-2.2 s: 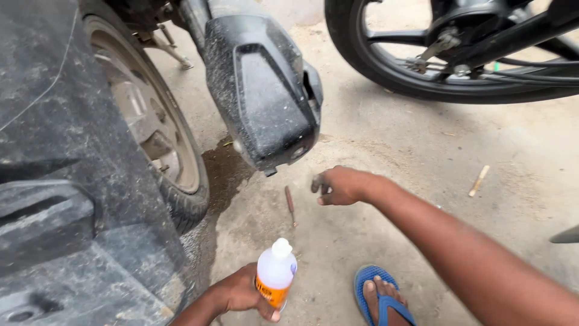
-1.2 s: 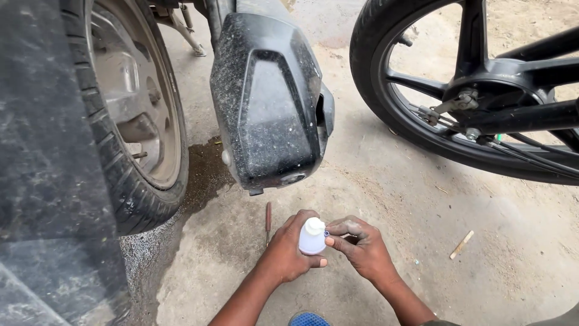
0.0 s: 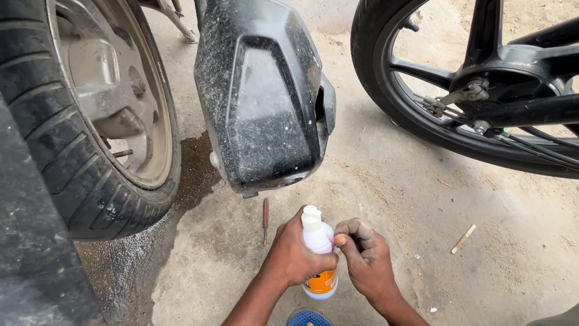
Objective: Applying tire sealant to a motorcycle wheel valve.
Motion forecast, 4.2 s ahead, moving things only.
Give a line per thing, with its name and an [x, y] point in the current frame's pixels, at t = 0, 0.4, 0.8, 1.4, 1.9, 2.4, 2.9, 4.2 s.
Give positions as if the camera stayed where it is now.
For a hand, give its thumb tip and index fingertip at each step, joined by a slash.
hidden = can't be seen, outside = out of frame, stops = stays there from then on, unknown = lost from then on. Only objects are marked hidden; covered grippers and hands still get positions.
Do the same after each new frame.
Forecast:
white sealant bottle with orange label: [319, 255] [324, 285] [301, 261] [317, 263] [311, 252] [306, 249] stops
short blue applicator tube: [333, 244] [387, 215] [351, 241] [337, 237] [325, 233] [329, 232] [350, 225] [346, 239]
left hand: [334, 259]/[321, 225] [334, 301]/[331, 253] [318, 277]/[309, 229] [330, 288]/[321, 236] [329, 275]/[319, 232] [328, 261]/[315, 226] [326, 265]/[316, 226] [333, 269]/[331, 230]
right hand: [335, 235]/[336, 238] [413, 200]/[403, 205] [348, 220]/[354, 215] [322, 271]/[319, 246] [328, 257]/[336, 245] [330, 236]/[338, 232] [343, 228]/[348, 220] [350, 247]/[343, 232]

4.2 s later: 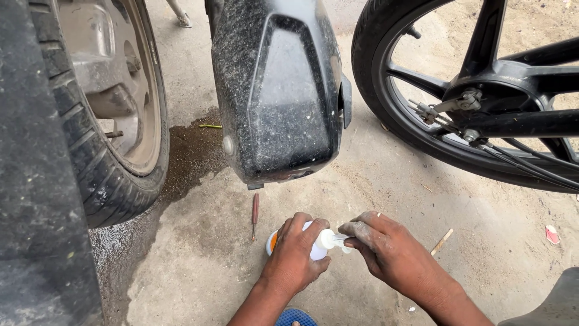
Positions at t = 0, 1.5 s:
short blue applicator tube: [346, 237] [336, 247]
right hand: [349, 245]/[343, 230] [337, 252]/[331, 240]

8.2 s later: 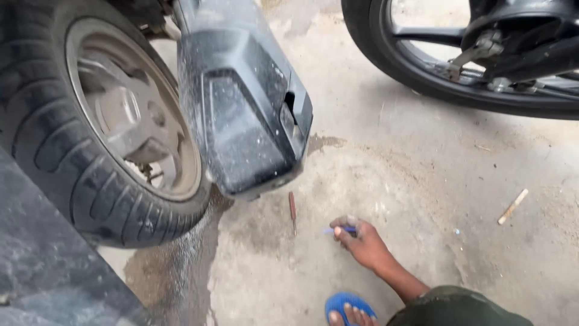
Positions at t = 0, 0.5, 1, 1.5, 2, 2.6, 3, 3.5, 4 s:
white sealant bottle with orange label: hidden hidden hidden [332, 246] [325, 256] [323, 261] [323, 261] [322, 259] [338, 277]
short blue applicator tube: [342, 230] [339, 227] [340, 250] [379, 217] [367, 240] [368, 236] [369, 246] [369, 238] hidden
right hand: [336, 239]/[335, 237] [336, 237]/[333, 237] [335, 254]/[332, 252] [372, 218]/[373, 206] [359, 247]/[361, 239] [358, 247]/[357, 235] [362, 251]/[360, 241] [364, 244]/[365, 227] [344, 303]/[363, 204]

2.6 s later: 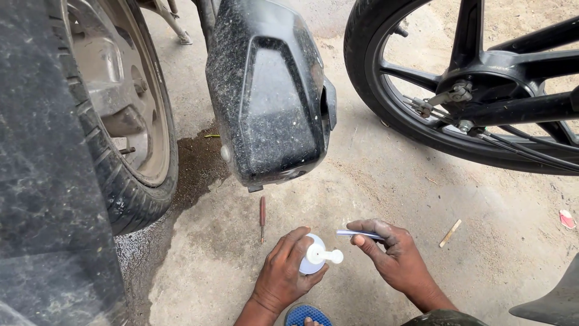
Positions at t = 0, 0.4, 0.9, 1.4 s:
white sealant bottle with orange label: [309, 254] [308, 255] [307, 253] [327, 271]
left hand: [326, 271]/[312, 236] [324, 272]/[311, 239] [324, 270]/[303, 225] [350, 274]/[324, 248]
right hand: [351, 244]/[349, 233] [352, 249]/[349, 240] [347, 245]/[348, 229] [338, 294]/[356, 205]

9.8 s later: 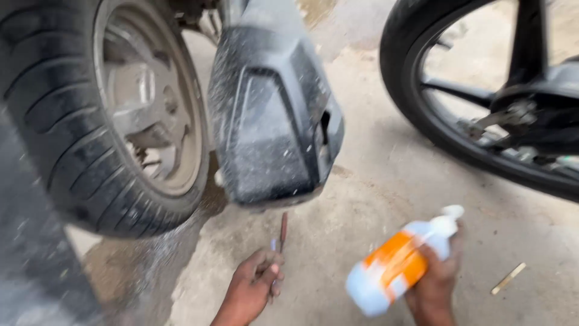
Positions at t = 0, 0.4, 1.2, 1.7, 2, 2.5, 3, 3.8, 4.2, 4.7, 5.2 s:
white sealant bottle with orange label: [398, 264] [421, 243] [355, 265] [322, 250] [326, 260] [328, 262] [330, 266] [328, 262] [329, 262] [328, 261] [322, 258]
short blue applicator tube: [273, 254] [273, 246] [265, 231] [259, 219] [282, 213] [309, 234] [320, 270] [327, 274] [332, 272] hidden hidden
left hand: [279, 265]/[283, 260] [280, 256]/[284, 255] [269, 267]/[260, 263] [276, 234]/[273, 225] [297, 233]/[296, 228] [314, 246]/[316, 224] [317, 277]/[316, 265] [323, 283]/[320, 272] [327, 281]/[323, 270] [312, 287]/[316, 265] [314, 259]/[303, 260]
right hand: [408, 243]/[433, 213] [431, 232]/[463, 211] [340, 265]/[363, 218] [304, 257]/[321, 227] [301, 276]/[328, 249] [308, 276]/[329, 239] [308, 282]/[323, 248] [311, 282]/[326, 251] [318, 275]/[327, 251] [309, 281]/[328, 244] [305, 279]/[318, 241]

